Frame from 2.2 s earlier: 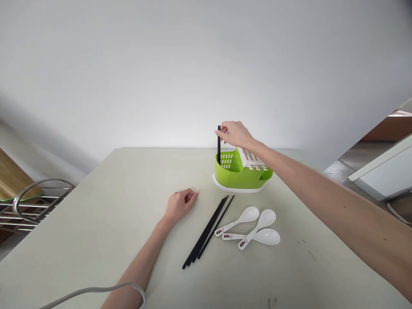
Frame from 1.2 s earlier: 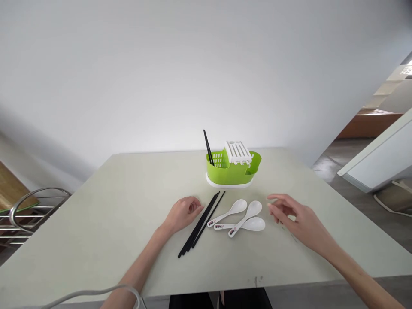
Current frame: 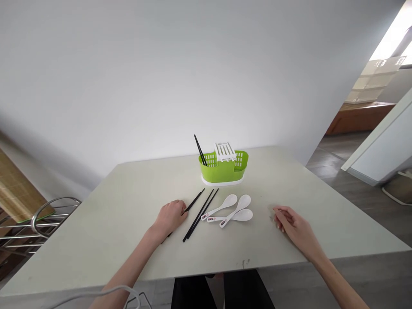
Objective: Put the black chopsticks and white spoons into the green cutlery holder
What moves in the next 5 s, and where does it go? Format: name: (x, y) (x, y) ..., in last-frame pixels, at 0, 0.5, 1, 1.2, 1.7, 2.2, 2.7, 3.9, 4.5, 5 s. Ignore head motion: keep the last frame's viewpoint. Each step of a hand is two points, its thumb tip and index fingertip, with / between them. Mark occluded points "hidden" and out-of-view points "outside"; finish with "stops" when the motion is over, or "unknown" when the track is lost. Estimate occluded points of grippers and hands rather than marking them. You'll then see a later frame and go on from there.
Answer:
pair of black chopsticks: (185, 212) (170, 207) (175, 187) (182, 193) (184, 195) (185, 193) (191, 197) (194, 146) (199, 152) (199, 153)
left hand: (185, 213)/(185, 213) (167, 211)/(163, 216) (176, 185)/(177, 187) (180, 189)/(184, 190) (184, 193)/(186, 194) (190, 195)/(192, 197) (182, 189)/(183, 195) (194, 141)/(191, 146) (203, 151)/(197, 153) (208, 195)/(202, 195)
right hand: (276, 210)/(273, 212) (276, 211)/(274, 213) (249, 217)/(246, 219) (214, 227)/(207, 220) (202, 209)/(195, 204) (200, 207)/(194, 206) (216, 209)/(208, 210) (278, 205)/(274, 207) stops

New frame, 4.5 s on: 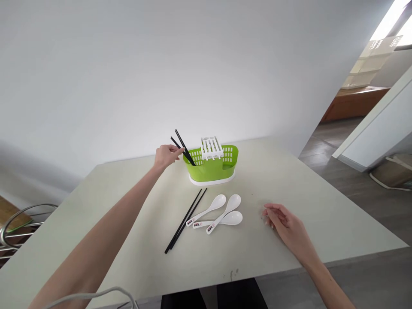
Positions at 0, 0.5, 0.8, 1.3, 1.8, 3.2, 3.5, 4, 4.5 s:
pair of black chopsticks: (187, 220) (187, 220) (180, 221) (157, 202) (173, 203) (150, 148) (169, 149) (179, 151) (179, 153)
left hand: (186, 150)/(180, 153) (193, 200)/(188, 200) (186, 210)/(185, 209) (162, 198)/(165, 200) (173, 190)/(176, 190) (147, 143)/(147, 147) (169, 144)/(167, 147) (184, 153)/(180, 156) (190, 176)/(188, 181)
right hand: (268, 209)/(264, 210) (268, 211)/(265, 210) (267, 212)/(266, 211) (266, 212)/(266, 211) (198, 235)/(190, 229) (272, 210)/(268, 207) (264, 215)/(260, 211) (264, 215)/(259, 212) (262, 216)/(260, 215)

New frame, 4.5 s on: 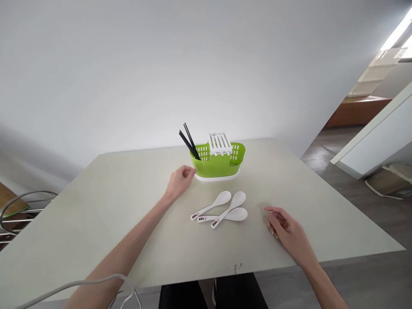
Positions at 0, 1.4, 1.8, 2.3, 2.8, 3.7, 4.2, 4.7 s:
white soup spoon: (212, 205) (173, 146) (189, 134) (190, 149) (194, 155) (190, 153) (190, 148) (193, 155)
left hand: (197, 169)/(194, 175) (177, 135)/(176, 142) (191, 121)/(189, 128) (191, 144)/(189, 145) (195, 156)/(193, 153) (194, 149)/(191, 148) (195, 146)/(192, 143) (195, 152)/(195, 151)

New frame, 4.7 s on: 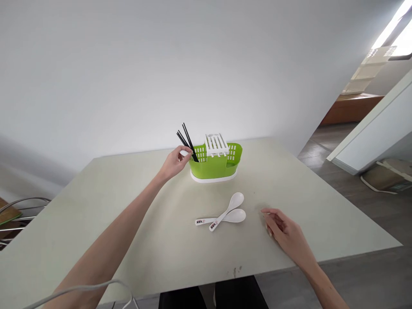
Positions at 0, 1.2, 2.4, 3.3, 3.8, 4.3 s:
white soup spoon: (228, 210) (229, 211) (197, 154) (192, 163) stops
left hand: (192, 154)/(191, 153) (157, 183)/(160, 187) (160, 186)/(163, 190) stops
right hand: (266, 215)/(262, 214) (239, 196)/(243, 203) (198, 145)/(201, 150) (200, 172)/(198, 170) (238, 227)/(238, 219) (232, 209)/(236, 215)

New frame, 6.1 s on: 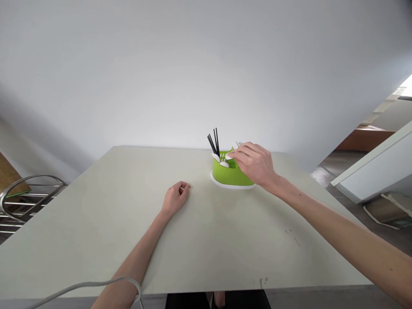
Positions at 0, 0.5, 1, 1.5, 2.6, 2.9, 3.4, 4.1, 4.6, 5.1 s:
white soup spoon: (229, 157) (230, 165) (231, 165) (238, 160) stops
green cutlery holder: (238, 170) (238, 170) (238, 170) (238, 170) (241, 167) (252, 165) stops
left hand: (188, 185)/(190, 190) (188, 186)/(190, 191) (189, 185)/(189, 190) (189, 185)/(189, 189) (180, 187)/(179, 191) (173, 189)/(173, 193) (173, 190)/(172, 194) (175, 197)/(167, 205) (177, 202)/(166, 213) (176, 202)/(164, 211)
right hand: (236, 153)/(229, 158) (237, 164)/(230, 168) (233, 166)/(230, 168) (245, 164)/(241, 153) (247, 182)/(254, 170) (256, 180)/(265, 169) (253, 196)/(262, 187) (250, 201)/(256, 193) (249, 201)/(256, 193) unknown

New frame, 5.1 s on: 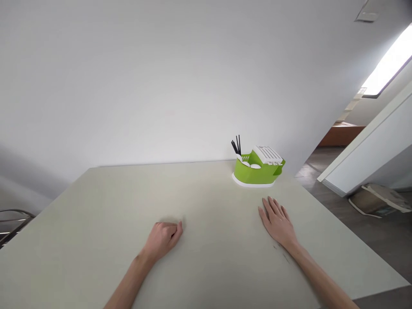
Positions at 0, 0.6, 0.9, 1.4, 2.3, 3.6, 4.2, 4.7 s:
pair of black chopsticks: (239, 149) (239, 149) (239, 149) (239, 149) (239, 149) (223, 159) (235, 155) (220, 91)
pair of black chopsticks: (236, 150) (236, 150) (236, 150) (236, 150) (236, 150) (222, 160) (235, 155) (214, 97)
pair of black chopsticks: (235, 150) (235, 150) (235, 150) (235, 150) (235, 150) (221, 161) (233, 157) (210, 102)
green cutlery holder: (258, 169) (258, 169) (258, 169) (258, 170) (251, 173) (233, 194) stops
left hand: (182, 224)/(168, 237) (181, 223)/(169, 239) (180, 223)/(169, 240) (180, 224)/(169, 240) (183, 223)/(171, 240) (209, 139)/(204, 144) (211, 124)/(196, 132) (142, 59)/(92, 66)

